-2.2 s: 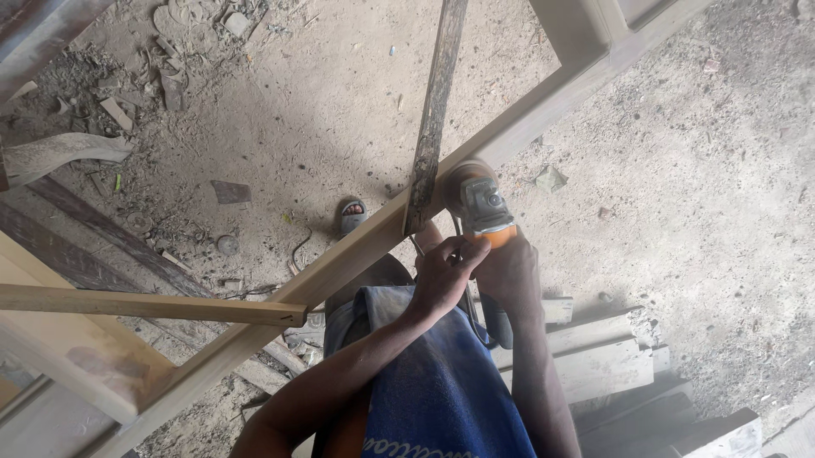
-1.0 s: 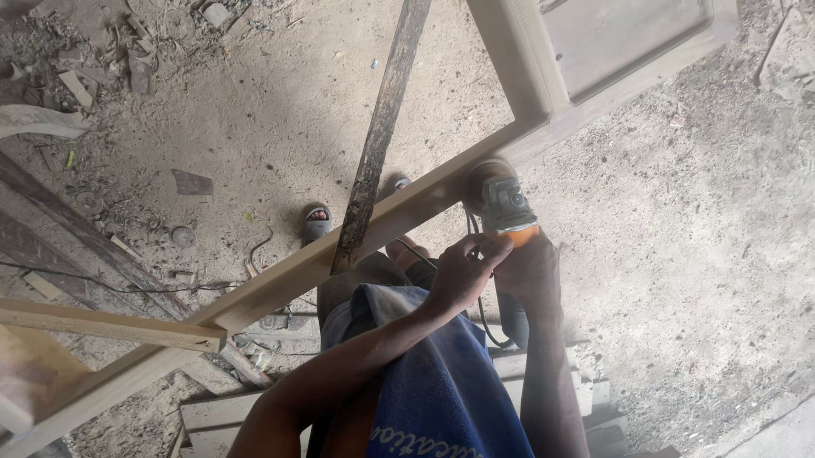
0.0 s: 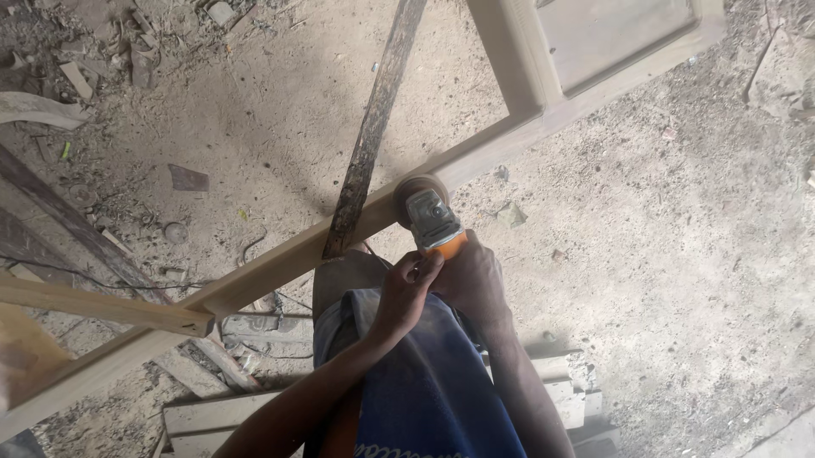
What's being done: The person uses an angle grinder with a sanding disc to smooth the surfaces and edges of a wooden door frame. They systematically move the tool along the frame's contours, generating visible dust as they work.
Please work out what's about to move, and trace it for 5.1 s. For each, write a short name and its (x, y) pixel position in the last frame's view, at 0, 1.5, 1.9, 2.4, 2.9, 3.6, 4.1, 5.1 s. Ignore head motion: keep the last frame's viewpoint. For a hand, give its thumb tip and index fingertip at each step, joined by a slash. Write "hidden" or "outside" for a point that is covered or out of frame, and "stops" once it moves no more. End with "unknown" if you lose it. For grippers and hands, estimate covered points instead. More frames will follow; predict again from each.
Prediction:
orange angle grinder: (441, 239) (601, 150) (560, 167) (646, 120) (625, 138) (614, 141) (708, 88) (683, 99)
black power cord: (468, 296) (468, 296) (468, 296) (468, 296) (468, 296) (528, 159) (565, 156) (533, 185)
left hand: (438, 254)/(438, 257) (605, 166)/(584, 174) (562, 184)/(548, 195) (654, 135)/(629, 148) (628, 156)/(609, 165) (513, 212)/(492, 223) (506, 203)/(494, 229) (446, 212)/(454, 241)
right hand: (424, 270)/(453, 249) (583, 174)/(598, 163) (547, 193)/(566, 178) (619, 146)/(638, 140) (605, 162)/(621, 155) (595, 166)/(608, 149) (684, 112)/(691, 106) (669, 126)/(683, 111)

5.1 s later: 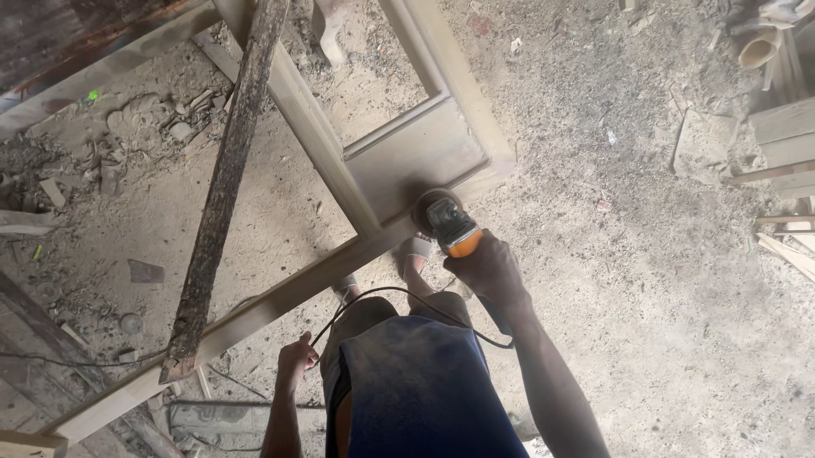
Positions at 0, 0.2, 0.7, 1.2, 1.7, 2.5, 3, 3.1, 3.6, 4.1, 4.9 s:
orange angle grinder: (460, 238) (498, 215) (512, 206) (517, 214) (539, 199) (513, 212) (520, 211) (529, 205) (494, 226) (500, 220) (357, 320)
black power cord: (405, 291) (425, 278) (438, 279) (439, 277) (444, 271) (432, 272) (440, 272) (444, 273) (437, 278) (420, 281) (324, 317)
left hand: (312, 324)/(321, 351) (327, 314)/(336, 341) (337, 314)/(345, 339) (343, 315)/(351, 338) (344, 309)/(351, 329) (339, 311)/(347, 330) (349, 311)/(356, 331) (350, 313)/(356, 333) (346, 313)/(353, 331) (334, 318)/(343, 335) (306, 327)/(318, 343)
right hand: (447, 262)/(466, 246) (484, 241)/(501, 227) (500, 233)/(513, 220) (505, 240)/(517, 225) (521, 224)/(533, 212) (499, 237)/(514, 225) (507, 235)/(519, 222) (514, 230)/(523, 218) (486, 250)/(495, 235) (487, 246)/(497, 232) (357, 352)/(371, 324)

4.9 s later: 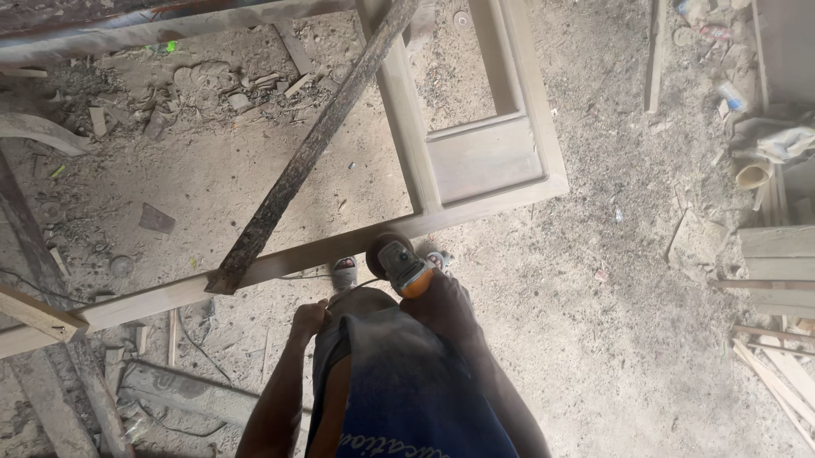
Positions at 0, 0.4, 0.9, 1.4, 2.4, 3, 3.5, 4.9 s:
orange angle grinder: (411, 279) (529, 267) (654, 211) (667, 122) (624, 151) (602, 117) (570, 12) (584, 68)
black power cord: (357, 286) (364, 315) (541, 259) (558, 195) (575, 201) (536, 240) (573, 118) (552, 157)
left hand: (330, 296)/(335, 316) (357, 305)/(349, 314) (502, 302)/(497, 317) (507, 245)/(513, 264) (596, 273)/(606, 269) (534, 260)/(534, 257) (547, 238)/(549, 235) (543, 244)/(548, 245)
right hand: (405, 306)/(420, 287) (515, 290)/(521, 273) (648, 237)/(649, 221) (675, 153)/(667, 133) (644, 164)/(625, 147) (617, 132)/(603, 113) (586, 29)/(575, 18) (601, 83)/(588, 66)

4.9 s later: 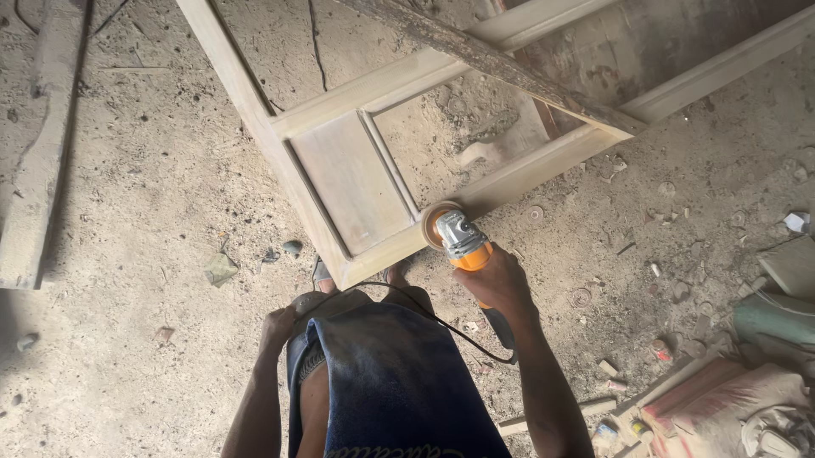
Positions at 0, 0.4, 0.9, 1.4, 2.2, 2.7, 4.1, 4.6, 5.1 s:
orange angle grinder: (470, 252) (556, 210) (622, 180) (563, 204) (404, 279) (367, 172) (365, 106) (313, 127) (397, 98)
black power cord: (401, 291) (467, 290) (497, 283) (482, 287) (327, 285) (317, 253) (308, 246) (309, 243) (313, 264)
left hand: (296, 302)/(300, 312) (332, 286)/(333, 298) (351, 277)/(344, 279) (342, 284)/(339, 295) (264, 310)/(272, 320) (302, 294)/(307, 302) (292, 293)/(298, 289) (285, 288)/(294, 291) (306, 283)/(310, 294)
right hand: (457, 273)/(475, 259) (544, 230)/(555, 221) (608, 198)/(616, 198) (552, 228)/(561, 214) (391, 302)/(408, 282) (360, 200)/(378, 185) (349, 129)/(368, 129) (303, 151)/(326, 141) (386, 118)/(401, 117)

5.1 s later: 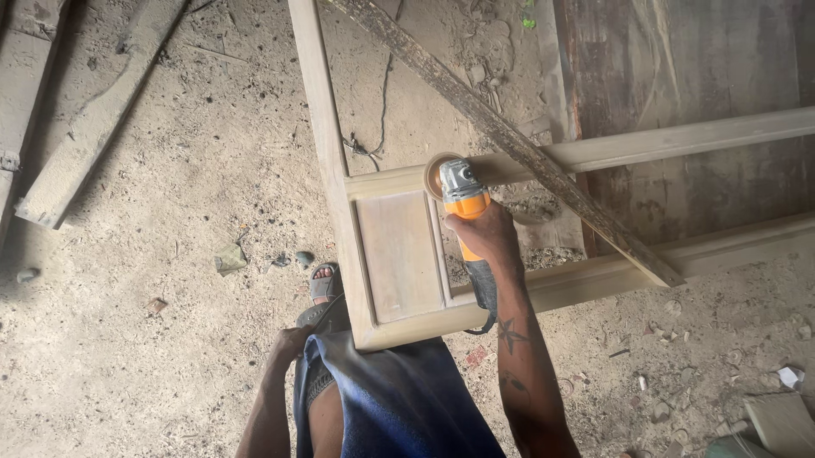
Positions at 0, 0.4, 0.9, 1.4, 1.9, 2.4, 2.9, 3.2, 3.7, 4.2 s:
orange angle grinder: (466, 204) (510, 200) (484, 244) (473, 284) (509, 258) (469, 278) (460, 289) (448, 292) (450, 257) (503, 248)
black power cord: (331, 308) (334, 317) (487, 341) (499, 357) (420, 322) (334, 283) stops
left hand: (318, 323)/(317, 331) (327, 323)/(329, 327) (312, 325)/(310, 345) (312, 331)/(311, 333) (381, 353)/(379, 355) (468, 342)/(475, 348) (468, 308)/(468, 319) (454, 310)/(448, 312) (455, 272)/(449, 282) (496, 315)/(481, 303)
right hand: (451, 220)/(463, 218) (494, 215)/(505, 213) (466, 265)/(478, 252) (460, 313)/(468, 294) (511, 286)/(516, 260) (472, 305)/(476, 279) (464, 314)/(467, 287) (453, 318)/(456, 287) (449, 281)/(459, 258) (498, 278)/(495, 255)

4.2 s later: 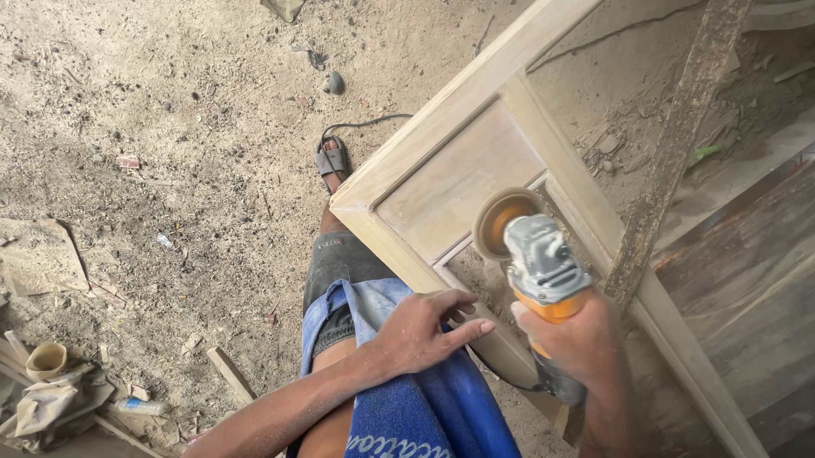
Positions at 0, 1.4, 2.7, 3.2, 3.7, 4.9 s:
orange angle grinder: (553, 291) (475, 264) (540, 209) (551, 200) (538, 181) (520, 182)
left hand: (483, 331)/(470, 303) (477, 295)/(447, 270) (543, 228)/(507, 207) (554, 218)/(519, 195) (539, 202)/(505, 170) (524, 202)/(488, 173)
right hand: (518, 307)/(534, 286) (459, 287)/(478, 257) (517, 237)/(539, 220) (524, 223)/(553, 205) (510, 211)/(541, 192) (497, 213)/(528, 192)

